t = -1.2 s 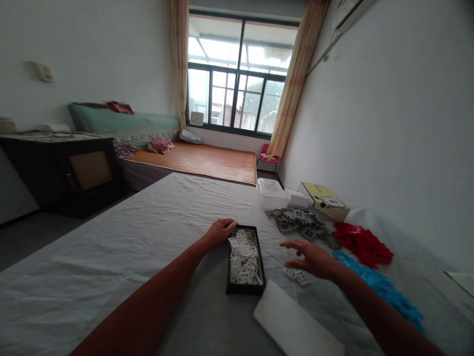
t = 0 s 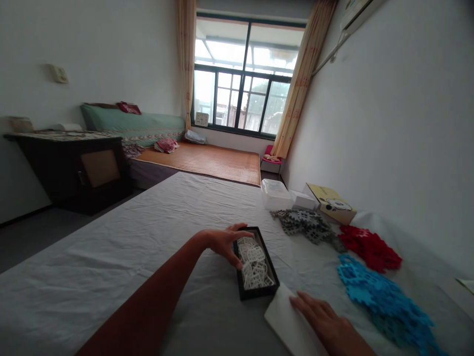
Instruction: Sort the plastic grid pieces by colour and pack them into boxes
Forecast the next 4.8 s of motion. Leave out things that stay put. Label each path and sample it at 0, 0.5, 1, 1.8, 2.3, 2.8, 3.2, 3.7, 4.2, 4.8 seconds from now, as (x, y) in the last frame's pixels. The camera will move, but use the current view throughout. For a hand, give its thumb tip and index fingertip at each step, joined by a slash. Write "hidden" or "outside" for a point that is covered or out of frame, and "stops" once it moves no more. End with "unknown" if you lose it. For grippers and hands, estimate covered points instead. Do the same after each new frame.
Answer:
black rectangular box: (256, 263) (257, 277) (256, 278) (330, 282) outside (469, 309) (447, 296) (424, 281) stops
white box lid: (300, 324) (266, 264) (265, 268) (329, 273) outside outside (469, 307) (446, 294) stops
left hand: (237, 272)/(253, 236) (243, 242)/(248, 231) (243, 240)/(242, 246) (251, 235)/(251, 238) (259, 238)/(256, 240) (267, 234)/(266, 235) (257, 231)/(266, 230) (257, 234)/(269, 234) (256, 235)/(269, 237) (256, 237)/(270, 237)
right hand: (311, 343)/(291, 302) (270, 278)/(269, 249) (266, 264)/(268, 242) (363, 332)/(397, 282) outside (424, 316)/(415, 288) (327, 206)/(324, 201) (333, 180)/(334, 180) (325, 188)/(326, 189) (281, 201)/(271, 192)

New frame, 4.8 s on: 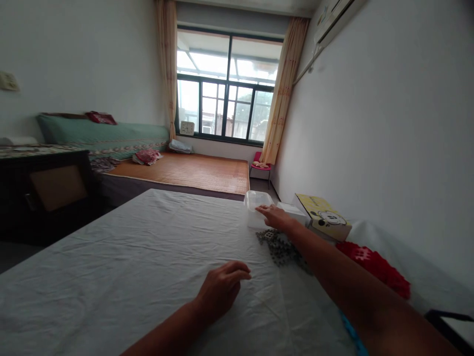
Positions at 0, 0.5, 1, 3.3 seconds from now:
clear plastic container: (258, 212) (240, 235) (245, 244) (242, 269)
clear plastic lid: (258, 200) (240, 215) (283, 196) outside
left hand: (234, 282)/(253, 280) (210, 241)/(222, 233) (232, 242)/(229, 235) (229, 269)/(223, 254)
right hand: (268, 221)/(255, 210) (245, 237)/(233, 226) (314, 214)/(309, 198) (370, 272)/(356, 246)

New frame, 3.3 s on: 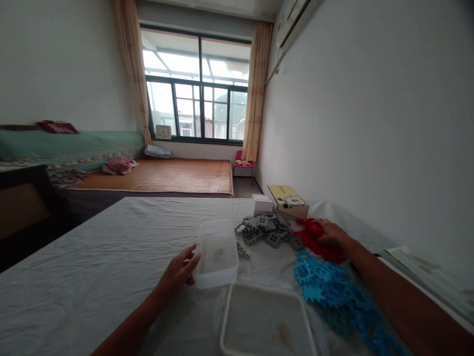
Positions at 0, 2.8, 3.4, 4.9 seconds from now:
clear plastic container: (217, 255) (209, 258) (204, 262) (209, 261)
red grid pieces: (313, 229) (208, 246) (208, 246) hidden
red grid pieces: hidden (316, 228) (315, 205) (207, 245)
left hand: (201, 254)/(198, 245) (191, 257)/(191, 245) stops
right hand: (321, 240)/(313, 222) (320, 234)/(315, 225) (313, 211)/(312, 207) (336, 253)/(329, 239)

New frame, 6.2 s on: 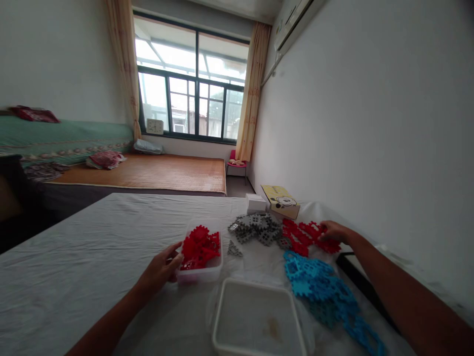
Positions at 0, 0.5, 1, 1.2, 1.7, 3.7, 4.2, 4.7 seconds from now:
red grid pieces: (307, 235) (221, 230) (199, 248) (201, 245) (201, 245) hidden hidden hidden
red grid pieces: hidden (291, 232) (291, 232) (291, 232) (298, 231) (306, 222) (308, 230) (306, 232)
right hand: (317, 241)/(320, 234) (217, 230)/(218, 223) (200, 257)/(190, 244) (230, 241)/(220, 228) (296, 253)/(286, 236) (303, 221)/(302, 217) (299, 221)/(305, 223) (297, 228)/(302, 224)

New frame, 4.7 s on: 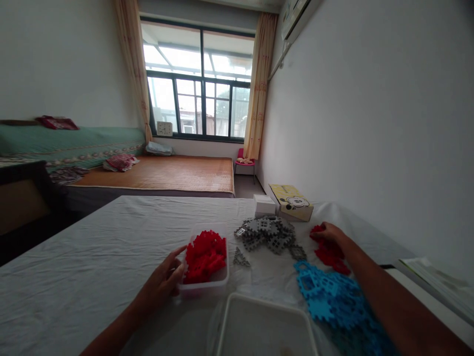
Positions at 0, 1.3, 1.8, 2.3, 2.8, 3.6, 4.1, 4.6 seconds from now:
clear plastic container: (204, 267) (202, 279) (205, 270) (207, 269) (206, 267) (206, 265) (206, 269) (204, 269)
red grid pieces: (323, 237) (206, 255) (208, 249) (208, 249) hidden hidden hidden hidden
red grid pieces: hidden (318, 254) (318, 254) (317, 244) (317, 238) (326, 241) (328, 242) (325, 228)
left hand: (185, 263)/(188, 248) (184, 270)/(195, 256) (186, 269)/(197, 261) stops
right hand: (313, 233)/(318, 229) (205, 253)/(201, 248) (283, 237)/(275, 229) unknown

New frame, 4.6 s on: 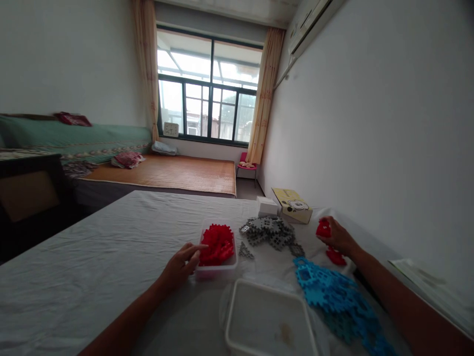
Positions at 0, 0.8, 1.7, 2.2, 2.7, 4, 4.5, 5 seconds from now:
clear plastic lid: (269, 319) (269, 319) (269, 319) (269, 319) (269, 319) (272, 322) (221, 238) (224, 241)
red grid pieces: (324, 228) (214, 238) (213, 243) (220, 241) (220, 241) hidden hidden hidden
red grid pieces: (335, 257) (335, 257) (335, 257) (335, 257) (329, 249) hidden hidden hidden
left hand: (202, 252)/(210, 248) (200, 256)/(204, 235) (203, 258)/(210, 241) (207, 256)/(215, 246) (207, 252)/(215, 240) (198, 248)/(204, 238) (182, 238)/(194, 237) (199, 244)/(200, 234)
right hand: (318, 236)/(321, 222) (225, 234)/(220, 227) (213, 231)/(211, 229) (313, 226)/(309, 222) (325, 255)/(318, 247) outside (230, 231)/(226, 232) (234, 236)/(235, 233)

